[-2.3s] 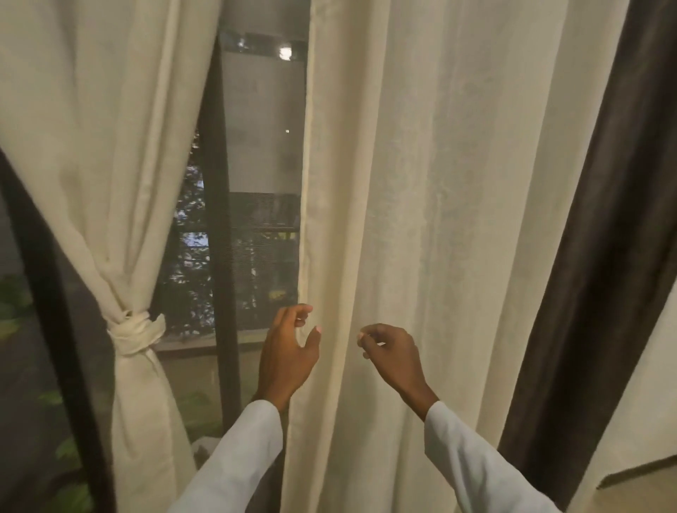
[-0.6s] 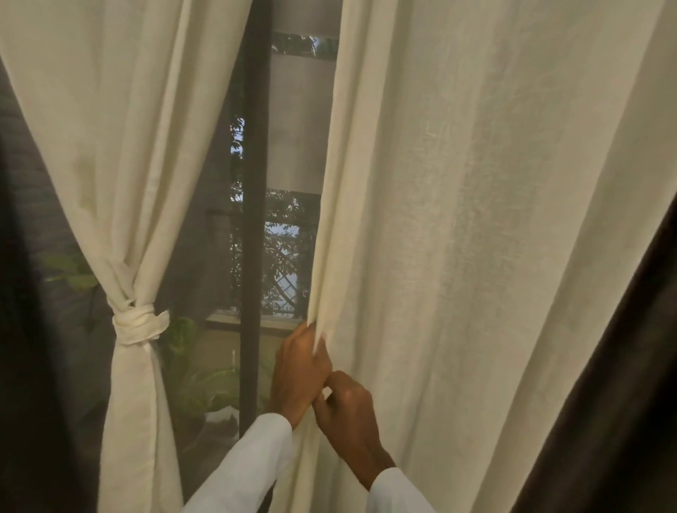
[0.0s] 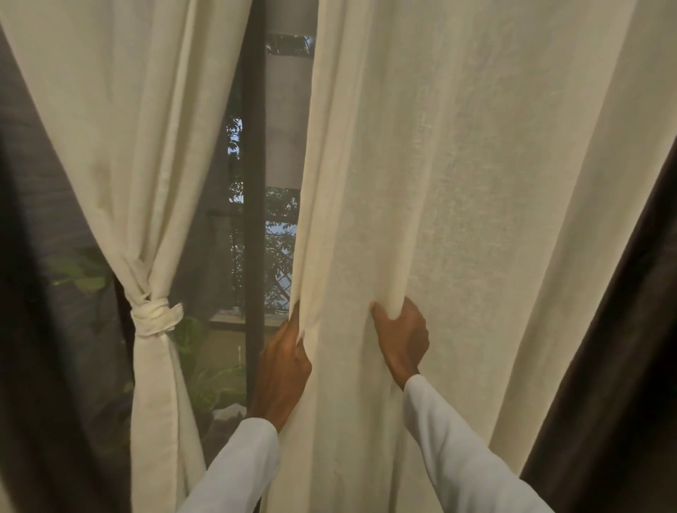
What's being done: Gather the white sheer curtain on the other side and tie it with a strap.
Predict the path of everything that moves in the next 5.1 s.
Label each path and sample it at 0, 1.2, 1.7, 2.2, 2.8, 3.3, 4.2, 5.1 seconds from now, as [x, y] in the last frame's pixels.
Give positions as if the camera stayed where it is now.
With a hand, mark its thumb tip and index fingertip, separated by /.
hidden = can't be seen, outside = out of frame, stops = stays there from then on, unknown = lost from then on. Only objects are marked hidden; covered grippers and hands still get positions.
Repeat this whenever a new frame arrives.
white sheer curtain: [444, 254] [470, 260] [467, 258] [472, 261] [468, 261] [466, 263] [442, 262] [459, 249]
left hand: [297, 336]/[298, 297] [340, 333]/[347, 318] [353, 337]/[351, 294] [383, 340]/[377, 323] [367, 347]/[369, 321] [363, 349]/[337, 307] [369, 338]/[384, 317] [387, 325]/[395, 306]
right hand: [375, 303]/[389, 306] [434, 359]/[464, 345] [394, 326]/[402, 332] [374, 350]/[371, 370] [451, 350]/[483, 342] [463, 313]/[510, 320] [411, 346]/[405, 351] [486, 309]/[515, 296]

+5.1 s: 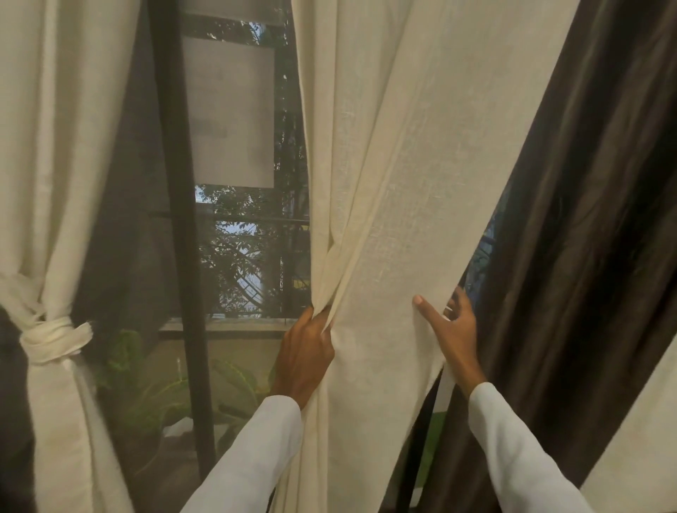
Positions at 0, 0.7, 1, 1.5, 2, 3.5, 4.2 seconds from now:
white sheer curtain: [394, 243] [371, 247] [369, 250] [379, 243] [373, 247] [380, 238] [375, 241]
white fabric strap: hidden [389, 330] [389, 330] [389, 372] [390, 422] [390, 323] hidden
left hand: [323, 325]/[331, 305] [352, 325]/[349, 310] [354, 328]/[344, 328] [350, 323]/[352, 312] [368, 327]/[352, 304] [382, 317]/[363, 313] [380, 323]/[360, 313]
right hand: [419, 302]/[448, 286] [348, 350]/[348, 351] [334, 371]/[334, 355] [389, 314]/[399, 295] [371, 328]/[367, 323] [365, 319]/[364, 309] [363, 325]/[356, 319]

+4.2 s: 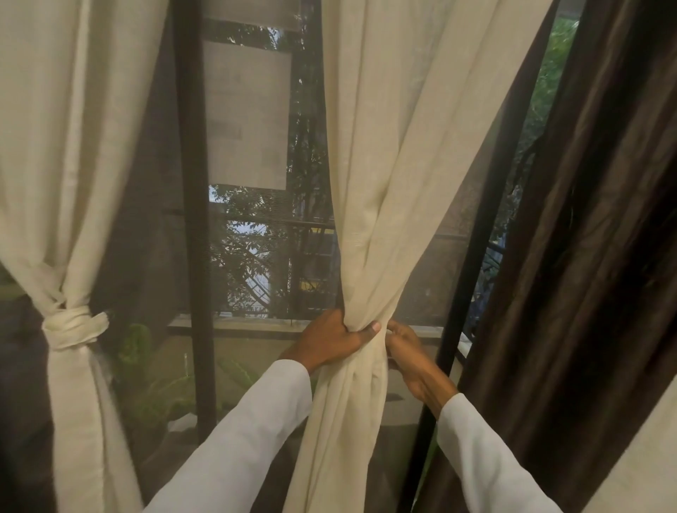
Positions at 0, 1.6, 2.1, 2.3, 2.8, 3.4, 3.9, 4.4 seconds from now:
white sheer curtain: [383, 243] [367, 244] [378, 245] [386, 246] [380, 250] [372, 248] [369, 245] [376, 243]
white fabric strap: hidden [371, 360] [359, 357] [359, 357] [358, 360] [349, 364] [350, 358] [364, 362]
left hand: [385, 325]/[366, 315] [363, 326]/[345, 299] [378, 338]/[366, 318] [387, 341]/[371, 317] [378, 331]/[367, 322] [369, 320]/[352, 327] [371, 336]/[360, 320] [373, 344]/[366, 323]
right hand: [368, 326]/[361, 320] [386, 362]/[385, 370] [368, 347]/[361, 341] unknown

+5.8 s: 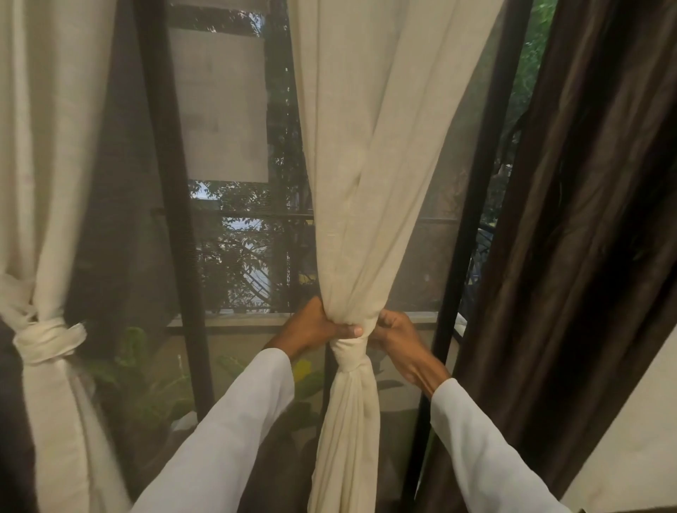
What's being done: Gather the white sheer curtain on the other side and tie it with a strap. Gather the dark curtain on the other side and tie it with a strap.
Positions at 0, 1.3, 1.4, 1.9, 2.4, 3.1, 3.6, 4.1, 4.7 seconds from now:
white sheer curtain: [363, 227] [349, 187] stops
white fabric strap: [350, 351] [337, 315] [337, 315] [337, 315] [337, 315] [337, 315] [337, 315] hidden hidden
dark brown curtain: [577, 254] [577, 254] [577, 254] [577, 254] outside outside outside outside outside
left hand: [369, 332]/[345, 305] [387, 285]/[349, 265] [434, 288]/[403, 267] [523, 280]/[495, 252] [552, 245]/[548, 202] [551, 281]/[557, 243] [593, 264]/[588, 258] [604, 226]/[608, 209] [647, 153]/[624, 98]
right hand: [362, 324]/[353, 315] [456, 328]/[451, 330] [491, 325]/[485, 327] [562, 330]/[555, 333] [574, 262]/[599, 245] [584, 305]/[590, 302] [583, 315]/[584, 304] [655, 217]/outside [663, 158]/outside

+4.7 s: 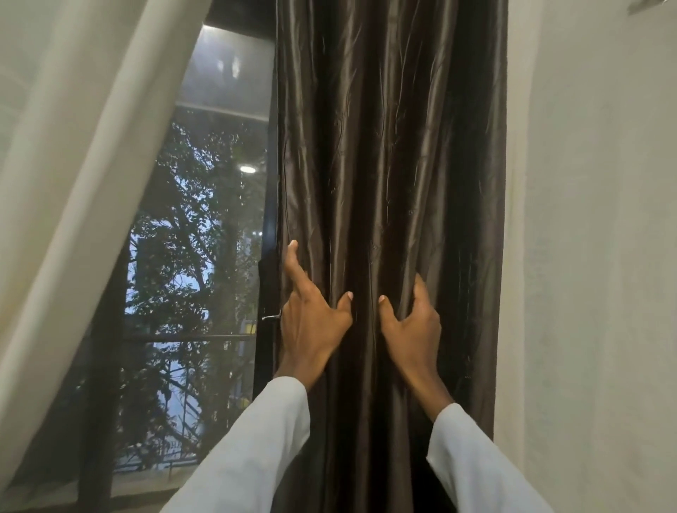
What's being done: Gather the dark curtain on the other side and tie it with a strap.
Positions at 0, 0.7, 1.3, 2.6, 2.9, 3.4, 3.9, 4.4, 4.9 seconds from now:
dark brown curtain: [389, 286] [398, 232] [371, 208] [288, 212] [291, 223] [298, 224] [306, 225] [304, 218] [310, 218]
dark brown fabric strap: hidden hidden hidden hidden hidden hidden hidden [231, 236] [352, 248]
left hand: [348, 295]/[295, 239] [347, 267]/[346, 241] [336, 255]/[319, 211] [305, 234]/[308, 239] [289, 243]/[295, 235] [292, 244]/[296, 240] [300, 245]/[300, 245] [296, 240]/[284, 257] [291, 241]/[267, 241]
right hand: [382, 297]/[407, 271] [394, 285]/[402, 260] [424, 226]/[427, 219] [320, 219]/[297, 218] [327, 229]/[329, 215] [315, 259]/[301, 245] [318, 268]/[305, 252] [324, 248]/[325, 253] [349, 239]/[354, 247]

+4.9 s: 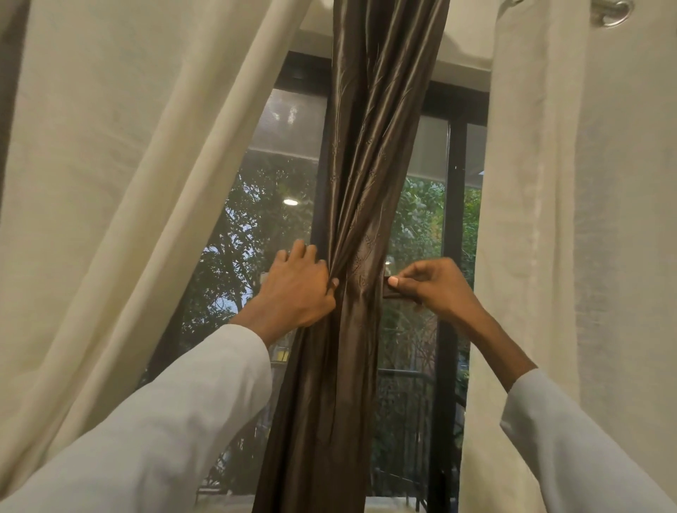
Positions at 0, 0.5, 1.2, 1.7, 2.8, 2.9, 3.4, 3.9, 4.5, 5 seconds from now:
dark brown curtain: [355, 259] [343, 255] [342, 230] [336, 251] [350, 251] [350, 251] [344, 247] [347, 245] [349, 249] [350, 255]
dark brown fabric strap: [394, 289] [362, 274] [324, 272] [328, 278] [348, 279] [348, 279] [346, 282] [347, 279] [349, 287] [343, 276]
left hand: [336, 279]/[314, 278] [346, 279]/[309, 286] [317, 257]/[329, 281] [312, 263]/[325, 287] [335, 266]/[328, 275] [335, 264]/[337, 274] [350, 258]/[343, 281] [344, 257]/[349, 280] [351, 265]/[349, 278] [353, 274]/[336, 270]
right hand: [391, 280]/[395, 288] [359, 264]/[366, 267] [336, 257]/[330, 246] [325, 327]/[313, 295] [342, 276]/[340, 276] [343, 275]/[342, 275] [350, 271]/[346, 278] [349, 269]/[331, 278] [358, 264]/[343, 273] [368, 282]/[368, 285]

